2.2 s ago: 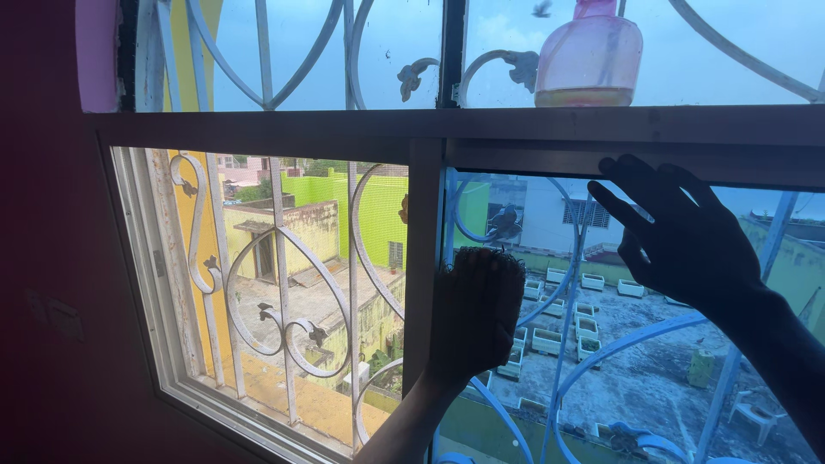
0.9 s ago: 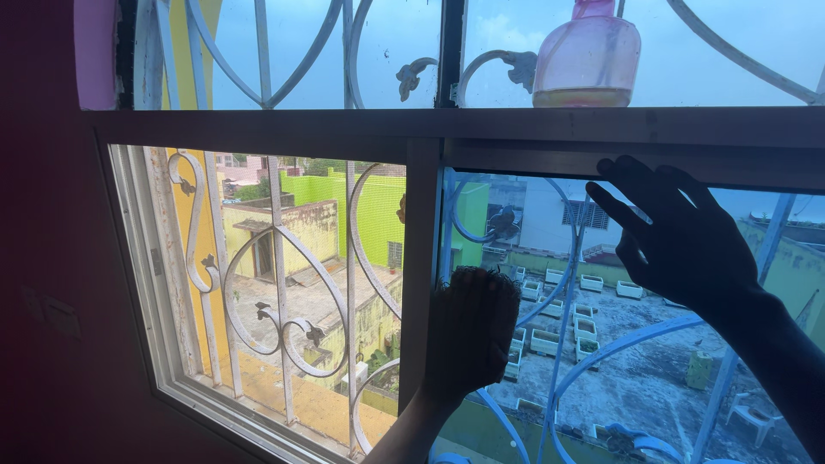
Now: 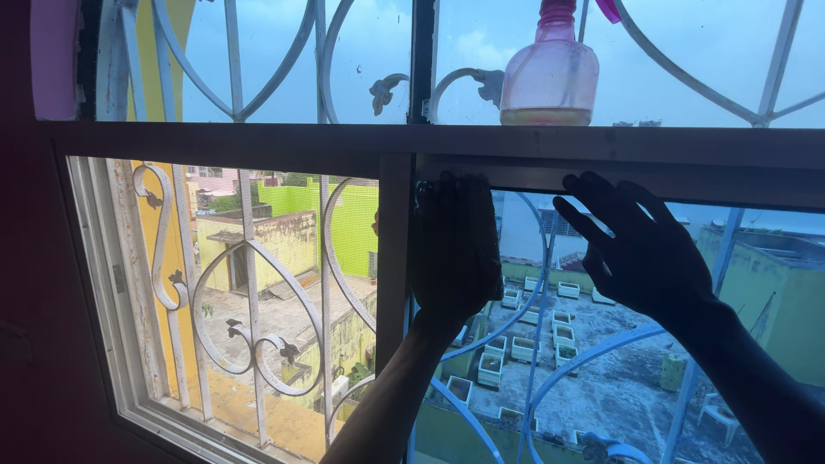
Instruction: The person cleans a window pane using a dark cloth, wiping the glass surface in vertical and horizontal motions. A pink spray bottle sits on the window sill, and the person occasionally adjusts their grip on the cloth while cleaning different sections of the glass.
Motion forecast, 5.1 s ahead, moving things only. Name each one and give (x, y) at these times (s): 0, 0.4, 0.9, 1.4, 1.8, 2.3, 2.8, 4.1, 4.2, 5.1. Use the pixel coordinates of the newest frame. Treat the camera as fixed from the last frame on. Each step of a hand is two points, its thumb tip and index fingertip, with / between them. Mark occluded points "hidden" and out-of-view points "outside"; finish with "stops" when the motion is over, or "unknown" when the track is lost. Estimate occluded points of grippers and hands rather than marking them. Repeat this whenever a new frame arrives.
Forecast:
dark frayed cloth: (459, 238) (458, 244) (453, 259) (453, 271) (452, 277) (452, 280) (454, 286) (445, 346) (446, 348) (484, 339)
left hand: (479, 231)/(473, 177) (483, 240)/(476, 185) (464, 256)/(473, 206) (465, 267)/(466, 218) (464, 274)/(465, 224) (471, 282)/(465, 229) (466, 290)/(459, 234) (467, 329)/(458, 298) (471, 328)/(459, 300) (513, 333)/(520, 323)

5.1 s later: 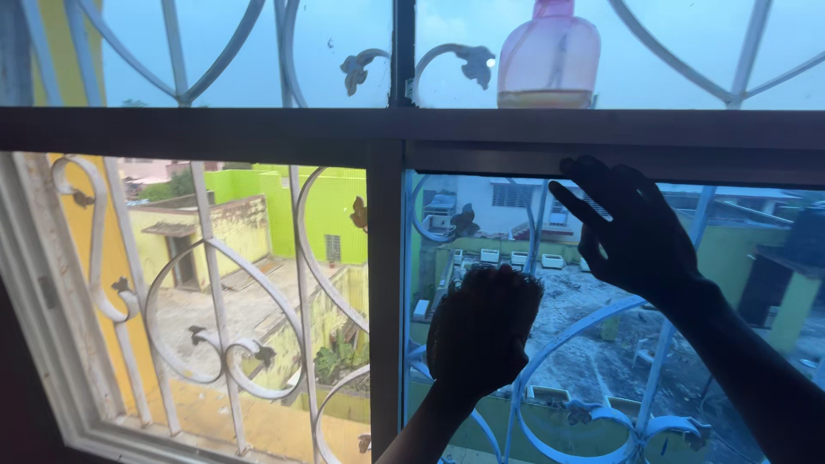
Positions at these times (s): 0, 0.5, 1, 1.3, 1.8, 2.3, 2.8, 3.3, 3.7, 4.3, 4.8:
dark frayed cloth: (485, 322) (549, 245) (576, 262) (565, 261) (572, 272) (605, 285) (618, 293) (628, 297) (627, 303) (642, 311) (674, 313)
left hand: (514, 314)/(521, 303) (570, 252)/(578, 202) (566, 252)/(585, 201) (546, 263)/(554, 207) (538, 249)/(547, 202) (524, 247)/(544, 198) (527, 260)/(548, 199) (531, 261)/(548, 200) (526, 257)/(545, 200) (523, 259)/(541, 206) (517, 263)/(537, 209)
right hand: (591, 230)/(555, 187) (557, 291)/(565, 249) (544, 254)/(599, 217) (543, 250)/(589, 214) (535, 256)/(569, 215) (580, 282)/(610, 231) (597, 267)/(628, 230) (603, 283)/(622, 241) (605, 299)/(617, 252) (616, 306)/(626, 260) (649, 306)/(655, 262)

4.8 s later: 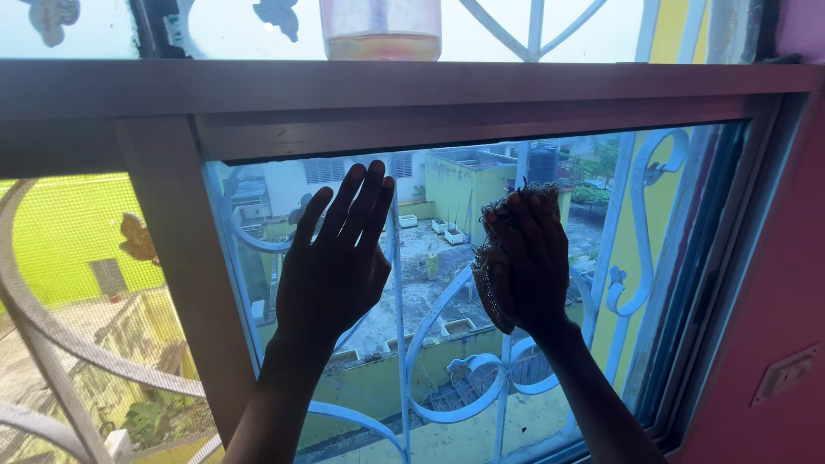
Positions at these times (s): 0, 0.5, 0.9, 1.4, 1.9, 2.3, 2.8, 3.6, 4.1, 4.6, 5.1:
dark frayed cloth: (518, 255) (521, 263) (530, 259) (547, 227) (455, 223) (497, 222) (559, 215) (625, 208) (645, 199) (683, 191) (718, 186)
left hand: (374, 245)/(384, 181) (372, 251)/(381, 182) (367, 260)/(383, 196) (370, 260)/(387, 196) (366, 261)/(385, 200) (362, 264)/(383, 201) (357, 266)/(380, 204) (358, 267)/(376, 206) (350, 263)/(367, 205) (346, 262)/(360, 208) (348, 262)/(359, 209)
right hand: (498, 255)/(494, 213) (501, 244)/(514, 221) (513, 243)/(529, 218) (544, 193)/(567, 175) (411, 222)/(434, 173) (468, 211)/(479, 179) (537, 200)/(555, 168) (607, 196)/(637, 159) (631, 185)/(656, 150) (672, 175)/(702, 141) (721, 158)/(739, 130)

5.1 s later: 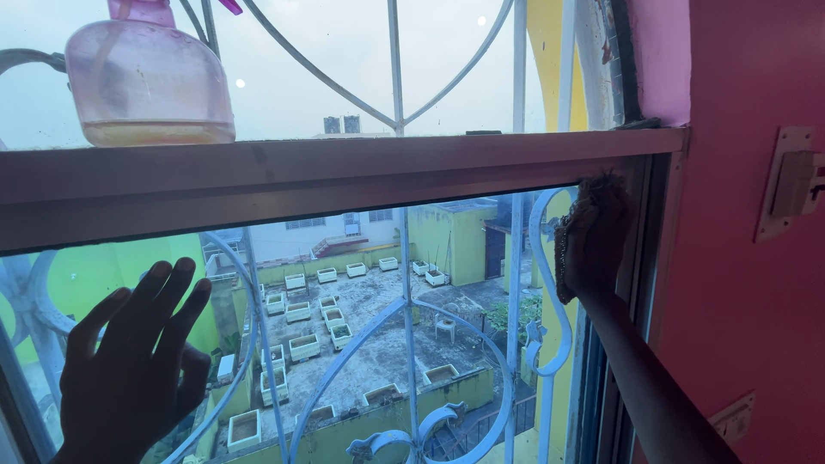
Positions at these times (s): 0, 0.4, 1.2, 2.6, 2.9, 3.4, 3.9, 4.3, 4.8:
dark frayed cloth: (589, 236) (589, 232) (589, 285) (435, 336) (467, 322) (575, 296) (566, 296) (473, 318) (289, 393)
right hand: (586, 210)/(602, 182) (586, 211)/(604, 175) (585, 269)/(602, 232) (409, 323)/(442, 276) (445, 312)/(452, 270) (567, 280)/(583, 245) (553, 277)/(584, 244) (455, 298)/(485, 257) (235, 408)/(220, 364)

